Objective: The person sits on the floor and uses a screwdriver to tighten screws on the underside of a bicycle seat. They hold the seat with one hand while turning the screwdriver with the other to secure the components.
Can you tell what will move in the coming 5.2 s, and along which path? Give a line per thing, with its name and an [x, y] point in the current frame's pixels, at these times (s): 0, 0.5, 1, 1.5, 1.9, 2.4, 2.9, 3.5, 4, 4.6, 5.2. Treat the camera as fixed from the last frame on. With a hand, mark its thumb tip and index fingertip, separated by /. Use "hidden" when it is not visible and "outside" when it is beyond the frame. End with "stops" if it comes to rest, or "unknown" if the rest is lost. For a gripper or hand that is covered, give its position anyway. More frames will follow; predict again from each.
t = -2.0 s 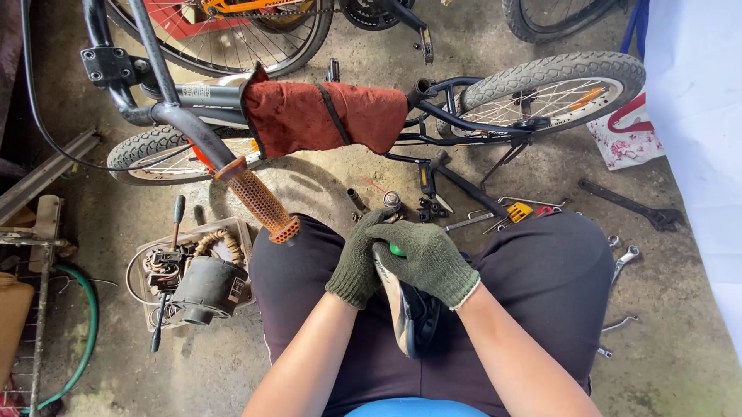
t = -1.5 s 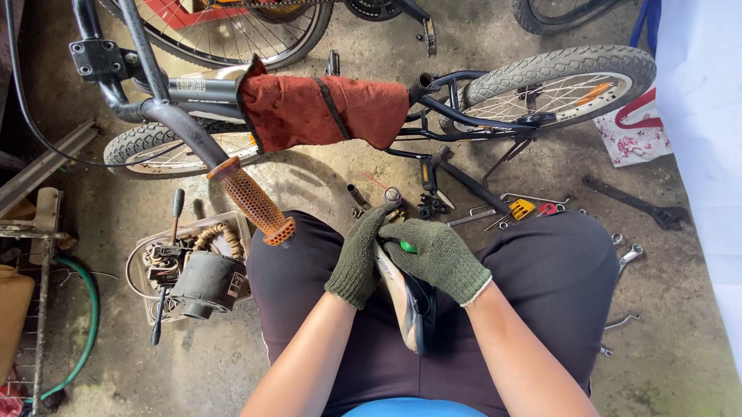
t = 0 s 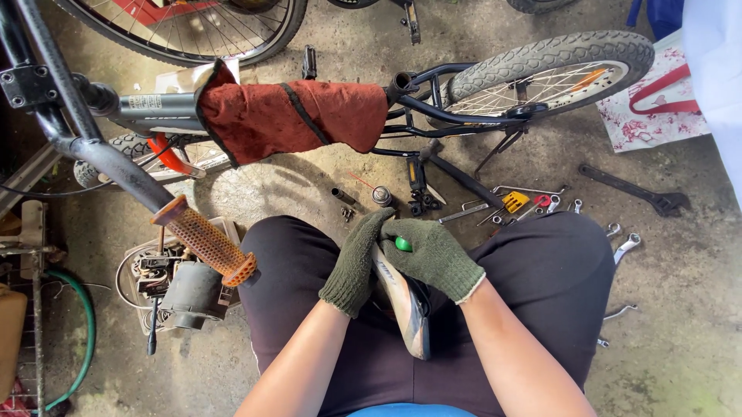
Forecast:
black and white bicycle seat: [405, 299] [403, 290] [384, 271] [368, 298] [374, 314] [383, 318] [380, 311] [388, 309] [398, 315] [380, 269] [353, 234]
green and yellow screwdriver: [402, 244] [448, 233] [434, 226] [425, 235] [432, 249] [438, 259] [439, 260] [415, 206] [419, 171] [486, 183] [431, 228]
left hand: [377, 220]/[394, 212] [389, 238]/[386, 222] [345, 218]/[348, 211] [303, 225]/[331, 219] [307, 230]/[325, 221] [318, 232]/[338, 224] [322, 235]/[348, 229] [367, 225]/[387, 234] [415, 272]/[410, 255] [343, 224]/[351, 215] [301, 226]/[321, 211]
right hand: [380, 247]/[381, 230] [446, 174]/[444, 173] [434, 177]/[432, 174] [422, 195]/[418, 203] [418, 212]/[421, 218] [425, 221]/[424, 230] [423, 226]/[430, 230] [378, 160]/[389, 153] [417, 131]/[428, 109] [564, 120]/[562, 123] [395, 228]/[402, 213]

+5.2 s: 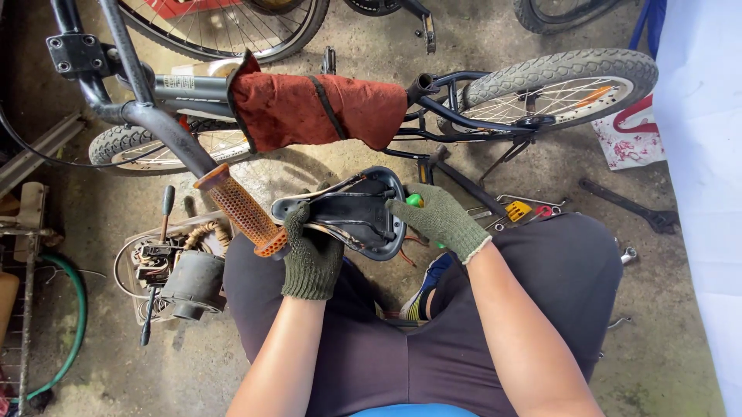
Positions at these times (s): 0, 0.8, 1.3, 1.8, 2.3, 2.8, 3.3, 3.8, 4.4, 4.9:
black and white bicycle seat: [354, 215] [413, 252] [393, 232] [386, 221] [379, 217] [375, 215] [364, 207] [372, 208] [352, 204] [366, 211]
green and yellow screwdriver: [422, 214] [442, 197] [476, 192] [492, 228] [492, 214] [493, 207] [476, 196] [462, 201] [458, 185] [458, 186]
left hand: [309, 203]/[327, 193] [420, 285]/[412, 253] [373, 223]/[387, 231] [372, 225]/[390, 217] [379, 235]/[381, 213] [382, 236]/[378, 212] [384, 239]/[369, 217] [393, 239]/[358, 189] [375, 231]/[354, 196] [368, 219]/[364, 193]
right hand: [390, 212]/[397, 202] [414, 220]/[420, 202] [467, 152]/[470, 158] [560, 215]/[548, 218] [576, 204]/[559, 207] [583, 201]/[567, 195] [555, 200]/[530, 196] [509, 192]/[489, 198] [505, 174]/[495, 176] [484, 171]/[492, 169]

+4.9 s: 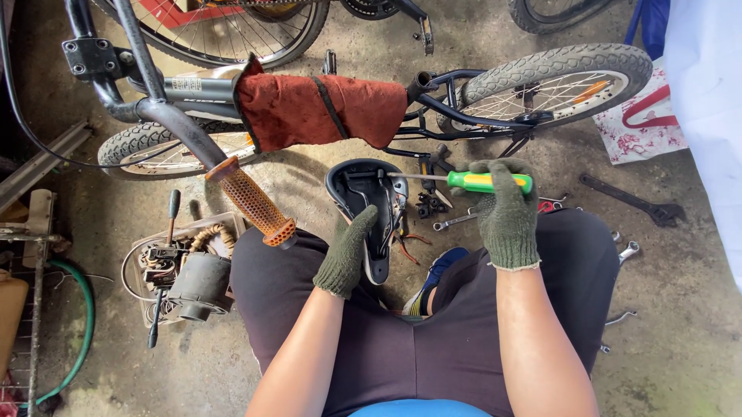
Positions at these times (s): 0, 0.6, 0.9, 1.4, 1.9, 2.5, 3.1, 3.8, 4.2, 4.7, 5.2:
black and white bicycle seat: [370, 208] [400, 242] [393, 211] [358, 194] [411, 196] [415, 236] [379, 209] [375, 209] [378, 208] stops
green and yellow screwdriver: [459, 180] [452, 208] [459, 221] [425, 239] [469, 213] [473, 186] [515, 187] [487, 194] [484, 196] [482, 197] [471, 196]
left hand: [372, 215]/[367, 191] [369, 247]/[393, 230] [341, 206]/[376, 197] [356, 201]/[347, 185] [332, 208]/[399, 190] [408, 238]/[424, 242] [389, 236]/[382, 208] [393, 241]/[380, 212] [403, 244]/[380, 208] [402, 244]/[372, 177] [405, 241]/[378, 175]
right hand: [484, 163]/[492, 161] [422, 221]/[424, 197] [428, 197]/[429, 191] [398, 215]/[400, 218] [447, 183]/[450, 176] [433, 195]/[443, 170] [555, 171]/[585, 179] [539, 173]/[552, 190] [519, 173]/[536, 186] [533, 181]/[526, 188] [512, 194]/[505, 185]

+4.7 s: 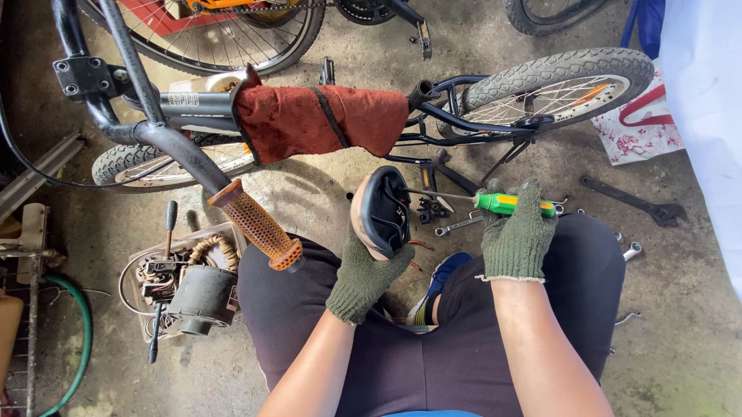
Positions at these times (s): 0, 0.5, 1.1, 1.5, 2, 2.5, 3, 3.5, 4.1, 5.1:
black and white bicycle seat: [381, 214] [383, 214] [389, 215] [377, 215] [369, 215] [369, 214] [360, 213] stops
green and yellow screwdriver: [482, 200] [471, 200] [473, 201] [476, 197] [481, 193] [482, 192] [473, 188] [480, 197] [472, 203] [461, 206]
left hand: [404, 251]/[372, 184] [407, 247]/[379, 182] [412, 255]/[372, 193] [399, 247]/[370, 182] [390, 249]/[380, 219] [384, 243]/[374, 210] [376, 241]/[370, 212] [378, 247]/[372, 217] [401, 236]/[373, 216] [382, 217]/[371, 195]
right hand: [533, 184]/[526, 191] [512, 197]/[504, 188] [518, 187]/[503, 196] [529, 183]/[531, 186] [513, 168]/[534, 169] [509, 184]/[541, 166] [511, 184]/[556, 164] [510, 196]/[560, 172] [502, 206]/[524, 193] [496, 213]/[505, 204]

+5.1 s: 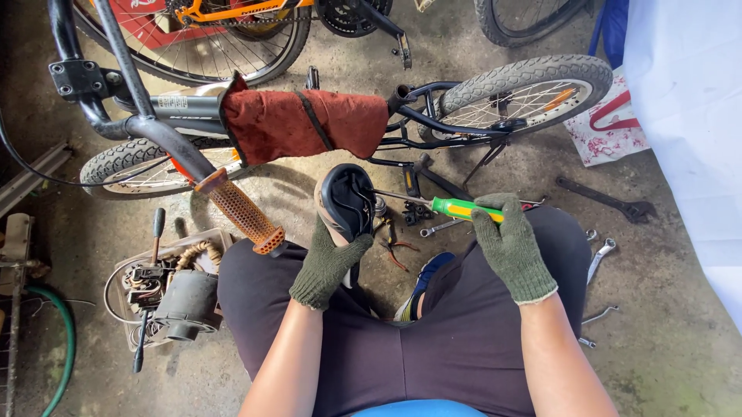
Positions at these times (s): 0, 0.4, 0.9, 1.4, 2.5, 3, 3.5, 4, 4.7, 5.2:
black and white bicycle seat: [347, 211] [358, 214] [377, 230] [380, 235] [379, 236] [387, 231] [391, 220] stops
green and yellow screwdriver: [441, 205] [457, 197] [475, 207] [507, 225] [483, 226] [513, 229] [540, 212] [529, 213] [526, 212] [518, 213]
left hand: [365, 216]/[355, 195] [382, 247]/[357, 208] [399, 257]/[386, 221] [390, 268]/[381, 228] [378, 264]/[375, 229] [394, 269]/[386, 225] [405, 263]/[395, 223] [395, 259]/[396, 217] [404, 261]/[393, 222] [400, 253]/[396, 207]
right hand: [473, 211]/[482, 202] [501, 189]/[514, 182] [502, 185]/[528, 171] [566, 214]/[582, 213] [518, 217]/[532, 215] [573, 218]/[598, 227] [595, 211]/[630, 206] [570, 209]/[606, 209] [561, 217]/[601, 210] [539, 218]/[571, 200]

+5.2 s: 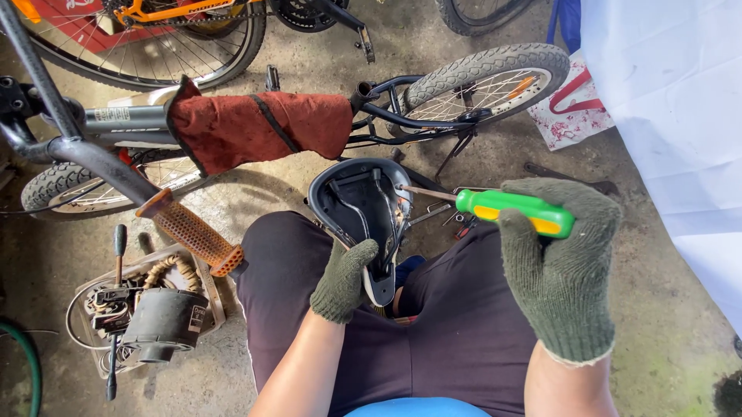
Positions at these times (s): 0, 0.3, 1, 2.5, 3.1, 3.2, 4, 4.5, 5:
green and yellow screwdriver: [482, 204] [486, 200] [493, 199] [496, 192] [495, 193] [490, 193] [492, 197] [499, 200] [500, 197]
left hand: [373, 253]/[365, 206] [355, 243]/[366, 221] [370, 256]/[362, 212] [385, 260]/[363, 212] [374, 255]/[360, 216] [372, 256]/[358, 212] [377, 262]/[357, 217] [383, 265]/[368, 223] [377, 264]/[370, 228]
right hand: [503, 207]/[533, 187] [518, 199]/[540, 178] [539, 185]/[568, 186] [541, 179]/[562, 179] [537, 196]/[564, 181] [536, 189]/[554, 177] [547, 198]/[562, 186] [558, 192]/[569, 187] [553, 197]/[592, 177]

